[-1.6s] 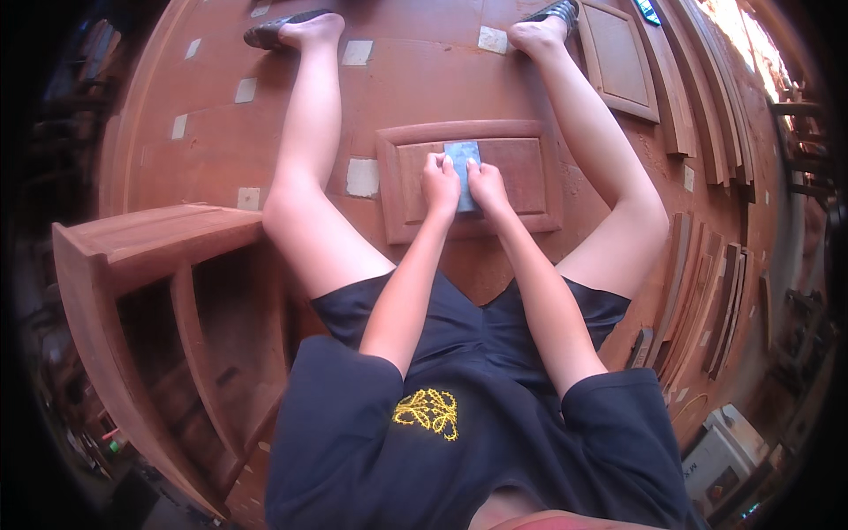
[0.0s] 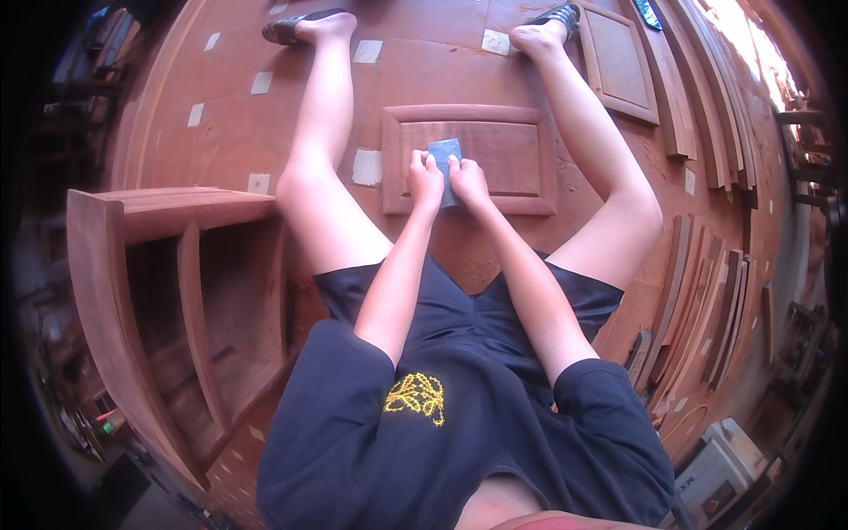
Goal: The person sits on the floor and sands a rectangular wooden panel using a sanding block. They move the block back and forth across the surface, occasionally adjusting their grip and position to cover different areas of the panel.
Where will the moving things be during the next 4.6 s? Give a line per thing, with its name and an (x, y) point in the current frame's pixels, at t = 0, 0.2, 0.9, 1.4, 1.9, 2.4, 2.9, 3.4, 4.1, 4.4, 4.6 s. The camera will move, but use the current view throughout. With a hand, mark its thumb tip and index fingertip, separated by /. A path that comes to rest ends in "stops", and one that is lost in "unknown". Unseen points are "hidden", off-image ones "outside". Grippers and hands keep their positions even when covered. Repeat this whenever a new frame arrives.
flat blue-gray sanding block: (447, 171) (451, 165) (448, 163) (451, 166) (466, 182) (474, 161) (483, 159) (471, 203) (481, 186) (491, 160) (489, 158)
left hand: (429, 156)/(427, 156) (433, 151)/(431, 151) (434, 151)/(431, 149) (438, 151)/(436, 150) (454, 170)/(449, 166) (428, 161)/(423, 141) (429, 157)/(430, 134) (420, 160)/(424, 133) (421, 159)/(424, 135) (455, 170)/(447, 138) (462, 177)/(455, 136)
right hand: (451, 157)/(456, 174) (453, 152)/(459, 169) (454, 151)/(460, 166) (459, 154)/(465, 169) (476, 162)/(481, 178) (485, 146)/(488, 162) (485, 149)/(493, 164) (478, 178)/(485, 191) (490, 160)/(494, 174) (496, 146)/(498, 163) (496, 140)/(497, 158)

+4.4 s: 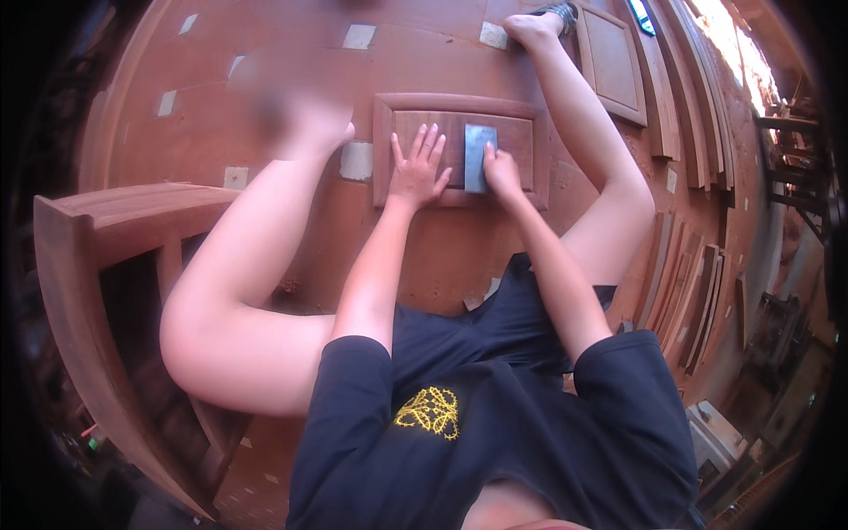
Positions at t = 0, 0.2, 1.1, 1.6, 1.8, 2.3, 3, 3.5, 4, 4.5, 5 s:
left hand: (444, 169)/(437, 136) (451, 176)/(445, 134) (475, 151)/(491, 129) (478, 155)/(489, 139) (478, 154)/(491, 137) (475, 147)/(486, 132) (475, 135)/(486, 120) (473, 148)/(485, 130) (473, 139)/(484, 124) (471, 133)/(482, 115) (469, 149)/(481, 130)
right hand: (485, 144)/(484, 160) (485, 138)/(483, 155) (483, 142)/(477, 154) (484, 148)/(482, 162) (484, 147)/(483, 161) (483, 140)/(482, 154) (482, 127)/(480, 142) (483, 140)/(481, 154) (483, 134)/(482, 149) (482, 127)/(479, 142) (480, 142)/(479, 157)

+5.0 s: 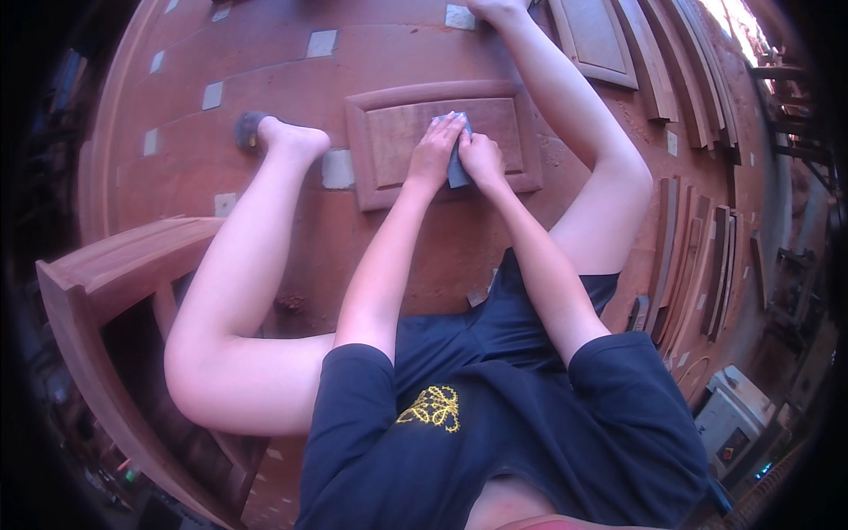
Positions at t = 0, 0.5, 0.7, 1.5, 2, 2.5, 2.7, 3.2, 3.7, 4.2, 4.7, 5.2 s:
flat blue-gray sanding block: (454, 152) (453, 145) (451, 135) (489, 168) (483, 164) (502, 126) (483, 159) (484, 112) (493, 145) (490, 141) (459, 149) (457, 146)
rectangular wooden panel: (444, 140) (444, 140) (444, 140) (436, 138) (435, 155) (448, 160) (440, 159) (449, 153) (446, 162) stops
left hand: (453, 140)/(462, 118) (451, 130)/(462, 110) (449, 122)/(459, 102) (413, 108)/(400, 81) (409, 118)/(386, 106) (396, 153)/(375, 160) (399, 154)/(389, 154) (420, 187)/(404, 196) (412, 188)/(402, 205) (399, 172)/(385, 165) (441, 132)/(430, 122) (435, 137)/(441, 126)
right hand: (464, 130)/(467, 145) (462, 121)/(464, 136) (460, 113)/(461, 128) (506, 150)/(500, 165) (495, 147)/(491, 152) (512, 114)/(504, 117) (505, 142)/(491, 156) (496, 99)/(483, 104) (509, 128)/(506, 143) (503, 129)/(497, 145) (463, 129)/(454, 144) (466, 132)/(459, 152)

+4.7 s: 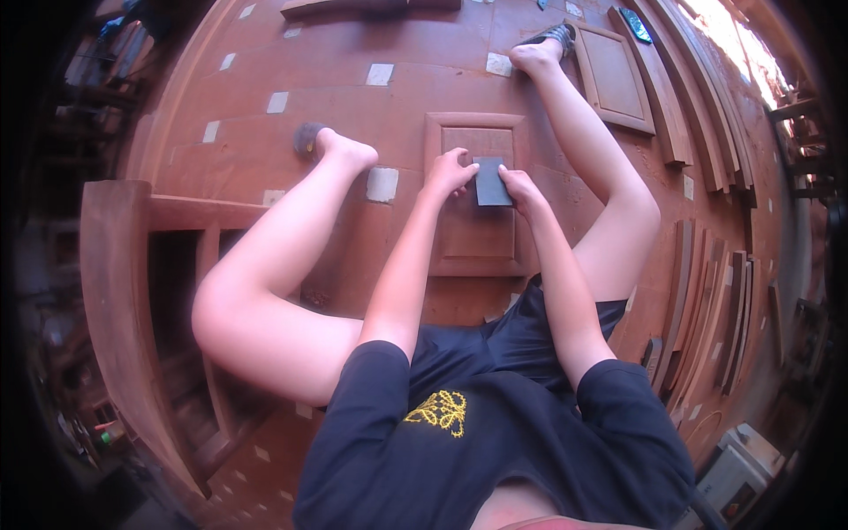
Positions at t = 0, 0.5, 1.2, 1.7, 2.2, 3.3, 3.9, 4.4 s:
flat blue-gray sanding block: (493, 182) (491, 178) (488, 188) (484, 178) (481, 168) (484, 156) (480, 185) (471, 180)
left hand: (478, 162)/(469, 154) (473, 167)/(479, 158) (489, 191)/(502, 170) (486, 180)/(498, 160) (483, 175)/(494, 146) (486, 169)/(491, 140) (478, 189)/(488, 169) (467, 182)/(475, 161)
right hand: (498, 163)/(489, 177) (500, 166)/(493, 184) (500, 180)/(496, 193) (496, 171)/(492, 183) (494, 159)/(489, 169) (492, 147)/(488, 161) (490, 178)/(484, 191) (481, 170)/(480, 183)

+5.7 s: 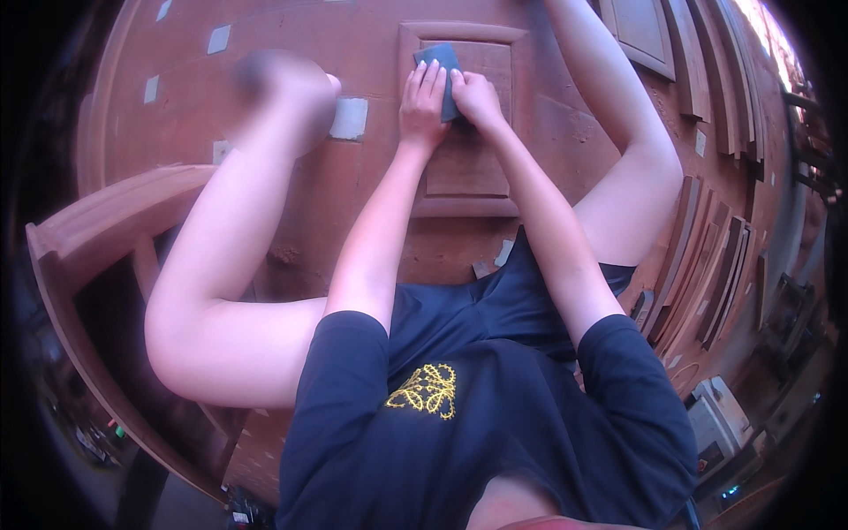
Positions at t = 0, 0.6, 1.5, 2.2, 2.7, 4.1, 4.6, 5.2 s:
flat blue-gray sanding block: (443, 82) (449, 107) (441, 83) (443, 79) (440, 80) (434, 75) (478, 96) (469, 90)
left hand: (446, 99)/(446, 71) (440, 99)/(444, 82) (434, 102)/(430, 74) (432, 92)/(436, 66) (430, 94)/(432, 66) (428, 91)/(409, 61) (439, 91)/(434, 64) (436, 92)/(441, 65)
right hand: (454, 70)/(454, 83) (453, 90)/(447, 118) (449, 70)/(453, 96) (449, 65)/(457, 91) (448, 63)/(454, 91) (442, 63)/(449, 92) (490, 80)/(492, 108) (483, 74)/(491, 101)

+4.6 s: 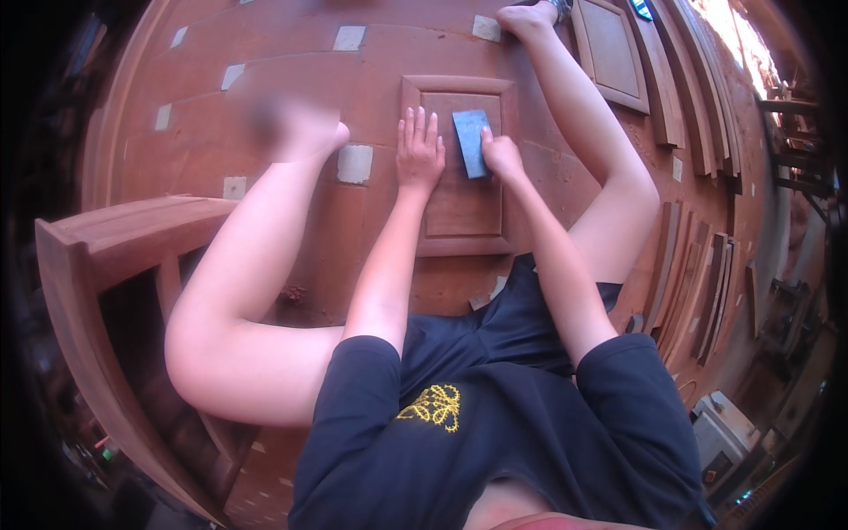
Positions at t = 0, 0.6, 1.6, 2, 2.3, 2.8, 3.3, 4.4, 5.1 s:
flat blue-gray sanding block: (472, 143) (463, 137) (494, 146) (483, 141) (475, 128) (478, 132) (501, 123) (505, 143) (489, 147)
rectangular wooden panel: (461, 164) (461, 164) (461, 164) (461, 164) (461, 164) (461, 164) (461, 164) (454, 167) (471, 195)
left hand: (437, 139)/(433, 114) (434, 140)/(439, 114) (461, 139)/(457, 132) (483, 141)/(480, 165) (470, 128)/(468, 148) (475, 137)/(466, 157) (491, 119)/(498, 139) (457, 129)/(435, 71) (436, 161)/(388, 130)
right hand: (482, 128)/(484, 153) (476, 122)/(483, 147) (500, 146)/(498, 159) (488, 148)/(491, 158) (479, 134)/(488, 137) (485, 144)/(491, 146) (503, 123)/(499, 125) (516, 148)/(496, 143) (504, 149)/(486, 149)

